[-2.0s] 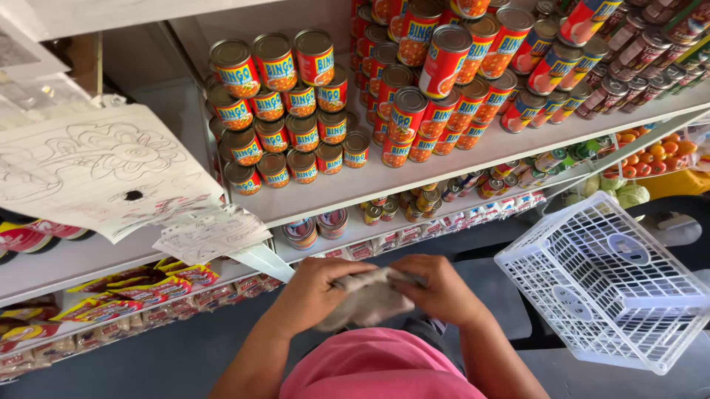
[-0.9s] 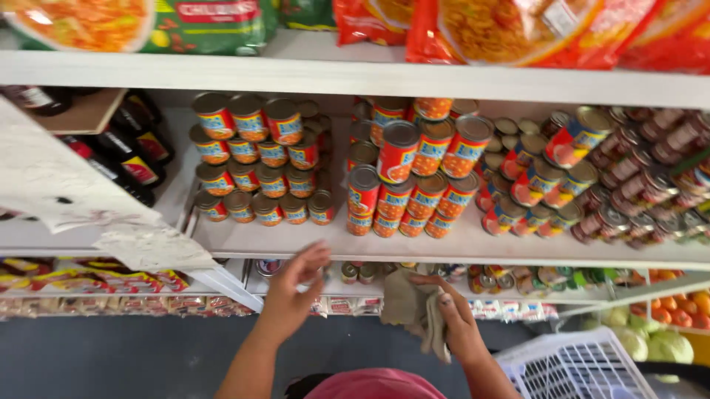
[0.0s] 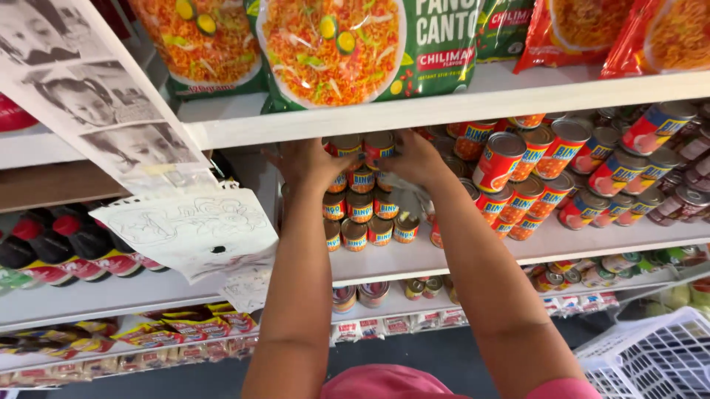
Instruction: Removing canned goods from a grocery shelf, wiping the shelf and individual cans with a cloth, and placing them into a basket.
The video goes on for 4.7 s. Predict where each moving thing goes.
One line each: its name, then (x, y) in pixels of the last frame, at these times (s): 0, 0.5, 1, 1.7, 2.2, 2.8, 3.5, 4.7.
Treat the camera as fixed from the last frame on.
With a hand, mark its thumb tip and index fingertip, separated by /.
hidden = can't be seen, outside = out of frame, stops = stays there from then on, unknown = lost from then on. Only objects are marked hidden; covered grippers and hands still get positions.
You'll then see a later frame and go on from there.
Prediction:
beige cloth: (408, 199) (415, 207) (450, 326) outside outside (658, 392) (411, 237) hidden
bunch of small Bingo cans: (349, 147) (367, 155) (405, 272) (695, 385) (649, 376) (651, 364) stops
bunch of small Bingo cans: (357, 177) (357, 177) (357, 177) hidden hidden hidden (363, 172) (622, 307)
left hand: (364, 152)/(318, 124) (372, 159)/(344, 134) (401, 292)/(395, 257) outside/(696, 372) (642, 383)/(655, 361) (646, 364)/(662, 338) (371, 194)/(349, 159) (586, 310)/(632, 260)
right hand: (376, 168)/(389, 135) (399, 173)/(415, 128) (427, 289)/(440, 258) outside (655, 394)/outside (674, 381)/(667, 358) (389, 202)/(402, 151) (645, 367)/(659, 302)

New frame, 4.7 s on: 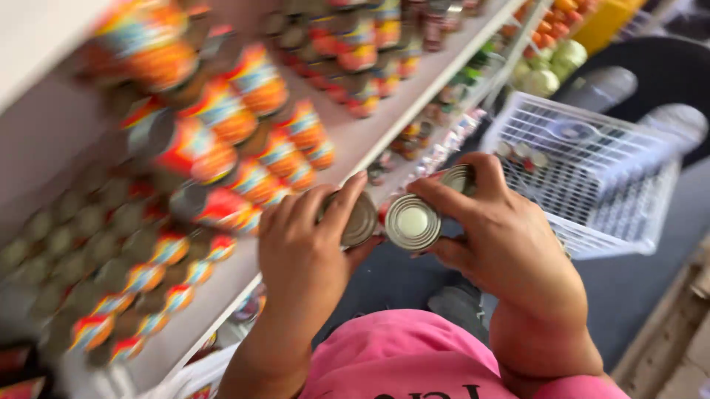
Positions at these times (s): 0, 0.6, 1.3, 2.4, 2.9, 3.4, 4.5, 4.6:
beige cloth: hidden (542, 218) (534, 190) (230, 255) (243, 228) (239, 236) (234, 244) (233, 253)
bunch of small Bingo cans: (394, 216) (528, 176) (513, 163) stops
bunch of small Bingo cans: (131, 283) hidden hidden (133, 264) (130, 265) (130, 269) stops
left hand: (370, 241)/(363, 174) (525, 181)/(523, 157) (517, 183)/(526, 156) (171, 285)/(119, 265) (150, 287)/(114, 270) (140, 287)/(109, 279) (133, 296)/(104, 280) (124, 291)/(100, 283)
right hand: (444, 253)/(419, 188) (531, 190)/(539, 179) (524, 164)/(521, 148) (170, 274)/(143, 227) (168, 272)/(151, 230) (158, 282)/(145, 239) (149, 288)/(142, 243) (146, 293)/(137, 246)

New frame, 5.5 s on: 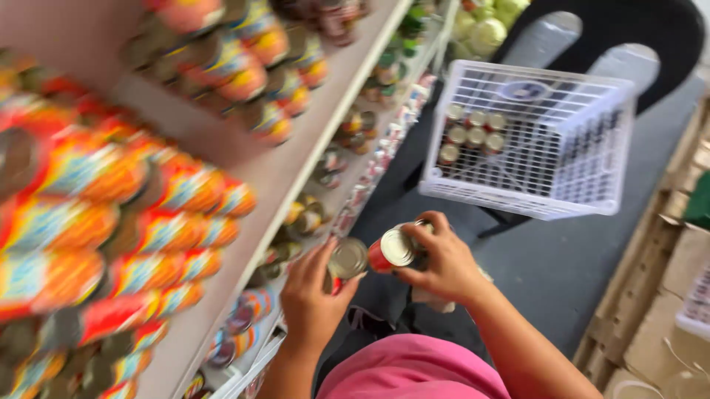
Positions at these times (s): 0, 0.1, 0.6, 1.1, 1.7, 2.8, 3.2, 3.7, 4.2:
beige cloth: (435, 297) (479, 264) (515, 189) (506, 179) (348, 356) (208, 301) (196, 316) (188, 317) (201, 391)
bunch of small Bingo cans: (377, 253) (431, 210) (487, 154) stops
bunch of small Bingo cans: (117, 396) (117, 396) (117, 396) (117, 396) (117, 396) outside outside outside outside
left hand: (354, 276)/(333, 241) (415, 228)/(402, 190) (475, 169)/(467, 150) (472, 171)/(470, 156) (267, 366)/(252, 353) (157, 390)/outside (162, 397)/outside outside outside
right hand: (402, 274)/(403, 230) (444, 235)/(457, 200) (494, 161)/(505, 154) (502, 155)/(518, 132) (325, 355)/(286, 344) (166, 367)/(129, 328) (178, 397)/(108, 375) (167, 398)/(111, 390) outside

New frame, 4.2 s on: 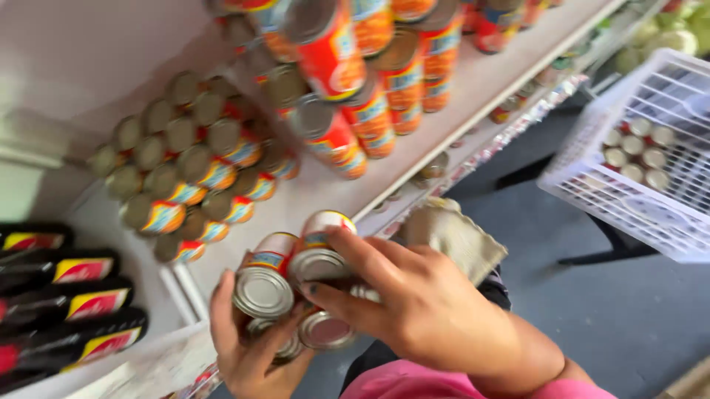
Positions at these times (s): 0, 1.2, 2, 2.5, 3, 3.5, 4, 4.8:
beige cloth: (453, 238) (677, 196) (492, 262) (285, 221) (287, 202) (301, 208) (295, 228) (671, 240)
bunch of small Bingo cans: (300, 288) (646, 159) (631, 153) stops
bunch of small Bingo cans: (194, 177) (194, 177) (194, 177) (187, 176) (211, 174) (231, 194) (227, 205) (647, 169)
left hand: (326, 324)/(298, 309) (621, 174)/(635, 150) (427, 265)/(425, 238) (183, 203)/(126, 204) (221, 186)/(163, 192) (232, 213)/(178, 194) (233, 233)/(188, 197) (635, 193)/(663, 141)
right hand: (347, 304)/(316, 281) (652, 181)/(659, 147) (489, 234)/(463, 223) (241, 190)/(219, 133) (237, 190)/(232, 138) (261, 216)/(241, 185) (258, 238)/(236, 202) (631, 218)/(648, 179)

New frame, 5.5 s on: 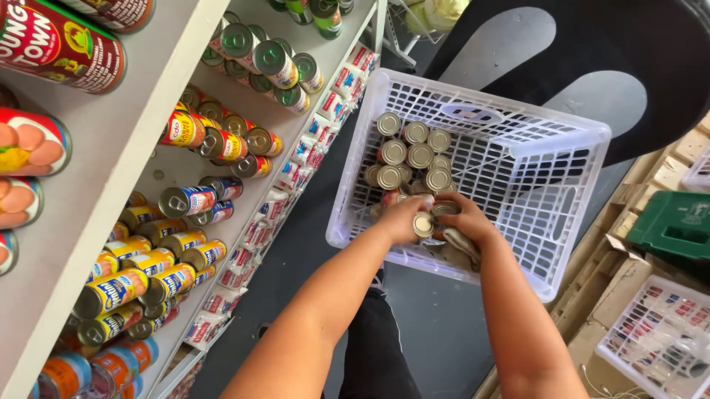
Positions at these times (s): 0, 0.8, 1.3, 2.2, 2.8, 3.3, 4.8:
beige cloth: (457, 250) outside outside outside outside outside outside
bunch of small Bingo cans: (427, 216) (408, 229) (408, 229) (408, 229) (408, 229) (408, 229) hidden
left hand: (421, 236)/(427, 210) outside outside outside outside outside outside
right hand: (430, 220)/(433, 198) outside/(193, 388) outside outside outside outside outside

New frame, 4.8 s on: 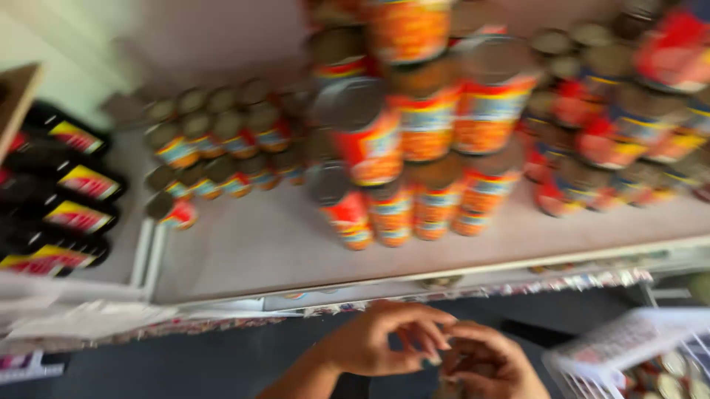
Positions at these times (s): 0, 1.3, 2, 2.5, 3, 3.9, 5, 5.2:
beige cloth: (453, 377) (286, 202) (273, 202) (264, 214) (416, 320) outside (289, 354) (280, 281)
bunch of small Bingo cans: (216, 133) (226, 131) (226, 148) (221, 161) outside outside hidden hidden
left hand: (417, 363)/(449, 321) (242, 149)/(213, 121) (241, 179)/(208, 130) (229, 193)/(207, 132) outside/(334, 388) outside (177, 237)/(115, 234) (196, 219)/(131, 207)
right hand: (460, 385)/(454, 334) (264, 155)/(281, 98) (234, 152)/(247, 130) (239, 162)/(239, 141) outside outside (283, 305)/(278, 252) (270, 228)/(297, 172)

